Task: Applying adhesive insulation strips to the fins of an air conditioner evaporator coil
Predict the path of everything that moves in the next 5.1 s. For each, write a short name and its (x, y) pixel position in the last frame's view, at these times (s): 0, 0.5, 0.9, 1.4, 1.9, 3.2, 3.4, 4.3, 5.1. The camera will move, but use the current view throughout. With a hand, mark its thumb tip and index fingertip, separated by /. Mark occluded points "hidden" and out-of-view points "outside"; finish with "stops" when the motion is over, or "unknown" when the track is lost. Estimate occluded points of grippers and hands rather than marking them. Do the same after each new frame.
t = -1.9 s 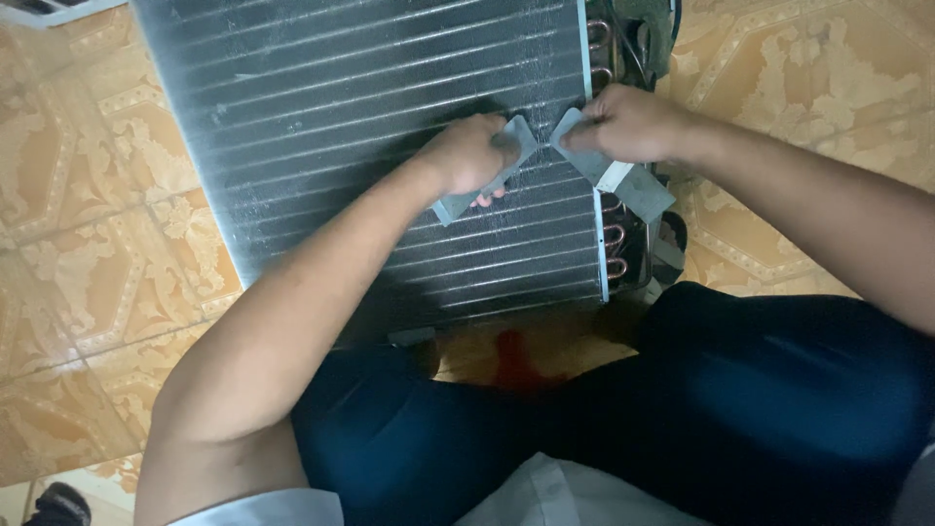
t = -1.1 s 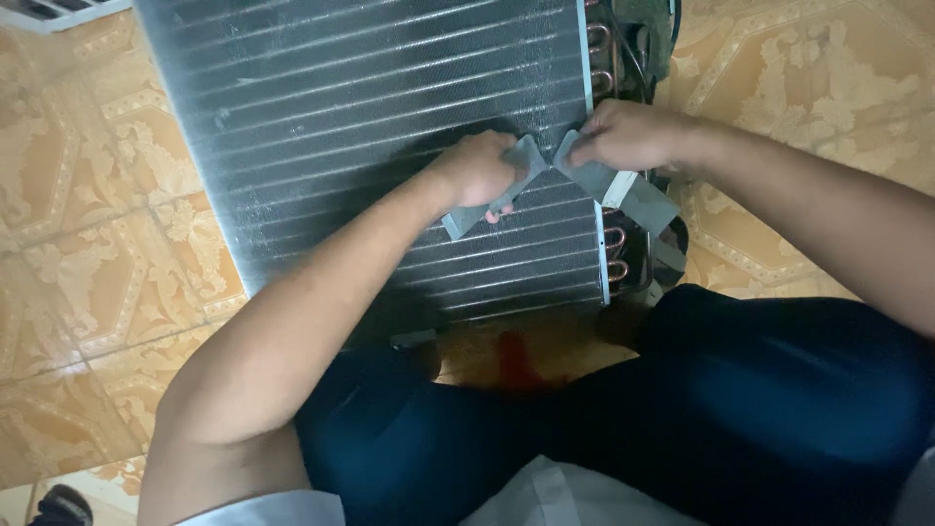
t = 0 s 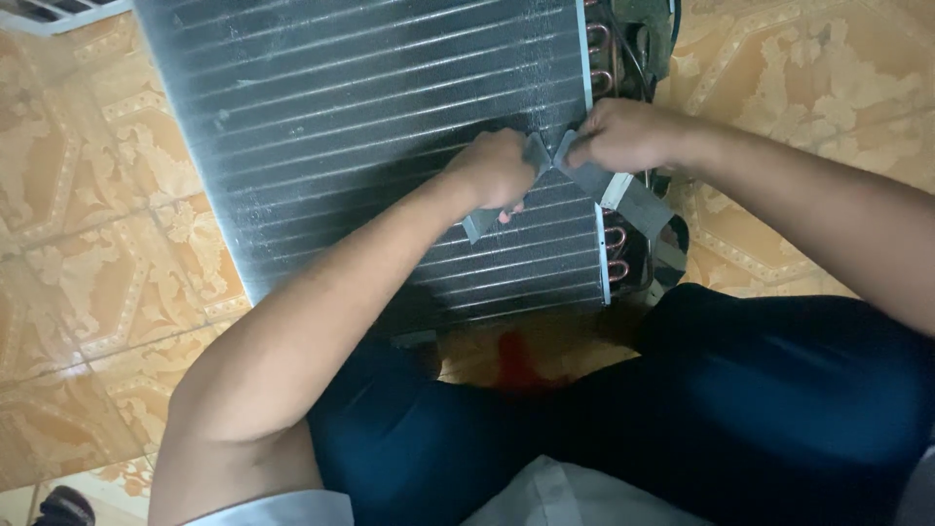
plain gray flat strip: (508, 187) (505, 187) (507, 187) (482, 157) (498, 168) (492, 161) stops
gray flat strip with white band: (612, 186) (611, 182) (605, 187) (626, 154) (620, 146) (615, 154) (608, 154) (599, 162) (607, 150)
left hand: (522, 170)/(527, 174) (519, 169)/(526, 184) (517, 167)/(528, 183) (500, 129)/(511, 130) (528, 154)/(520, 139) (512, 146)/(511, 133) (517, 148)/(516, 128) (518, 146)/(522, 144) (515, 147)/(516, 129)
right hand: (569, 149)/(583, 173) (575, 153)/(572, 165) (575, 157)/(568, 167) (584, 133)/(581, 135) (594, 142)/(577, 129) (565, 144)/(568, 144) (564, 126)/(566, 132) (566, 124)/(570, 127) (569, 121)/(570, 120)

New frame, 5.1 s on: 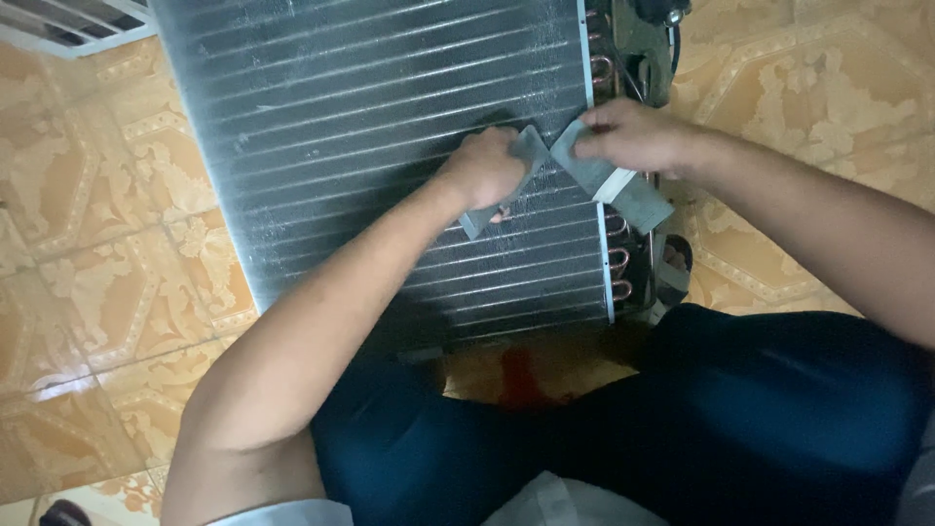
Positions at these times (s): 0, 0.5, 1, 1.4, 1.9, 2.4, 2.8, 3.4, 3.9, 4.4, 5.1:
plain gray flat strip: (504, 183) (478, 189) (473, 198) (478, 199) (485, 185) (491, 179) (489, 175) (494, 185) (496, 188) stops
gray flat strip with white band: (609, 177) (608, 171) (603, 179) (592, 191) (582, 191) (588, 184) (587, 184) (593, 185) (599, 187) stops
left hand: (522, 173)/(522, 156) (507, 174)/(506, 165) (504, 175)/(506, 175) (509, 174)/(507, 182) (512, 165)/(502, 148) (510, 159)/(502, 133) (511, 157)/(505, 134) (523, 168)/(513, 144) (521, 169)/(511, 148) (527, 174)/(518, 153) (521, 176)/(517, 154)
right hand: (573, 149)/(574, 148) (574, 141)/(580, 133) (566, 159)/(556, 160) (550, 165)/(550, 172) (542, 161)/(551, 180) (538, 141)/(564, 175) (553, 138)/(566, 167) (553, 143)/(562, 171) (551, 156)/(568, 171) (554, 150)/(568, 178) (551, 162)/(566, 182)

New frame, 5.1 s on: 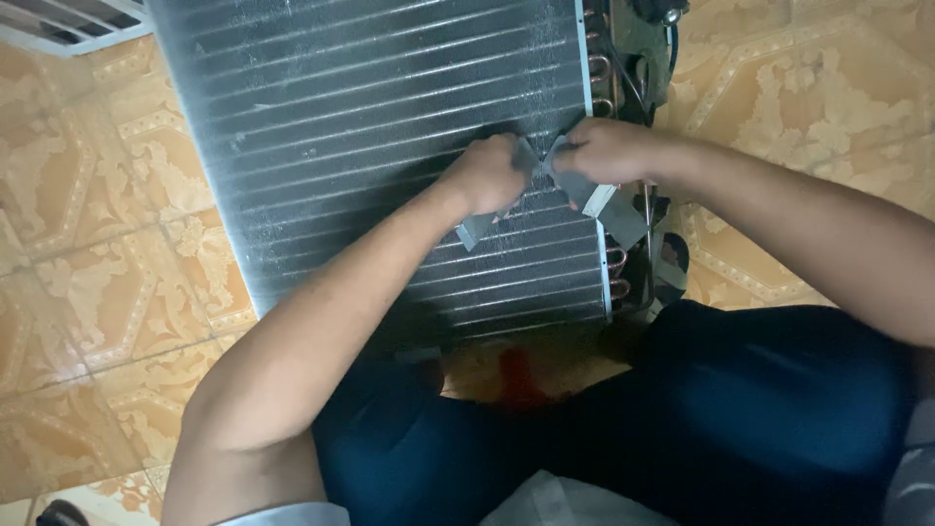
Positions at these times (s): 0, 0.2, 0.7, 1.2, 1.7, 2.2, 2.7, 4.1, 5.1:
gray flat strip with white band: (595, 194) (594, 194) (594, 193) (595, 193) (595, 192) (589, 192) (588, 193) (617, 189) (610, 192)
right hand: (549, 163)/(564, 182) (548, 159)/(561, 183) (550, 155)/(560, 177) (552, 152)/(566, 177) (545, 155)/(563, 184) (556, 150)/(558, 164) (563, 154)/(567, 164) (567, 161)/(575, 168) (563, 168)/(582, 187)

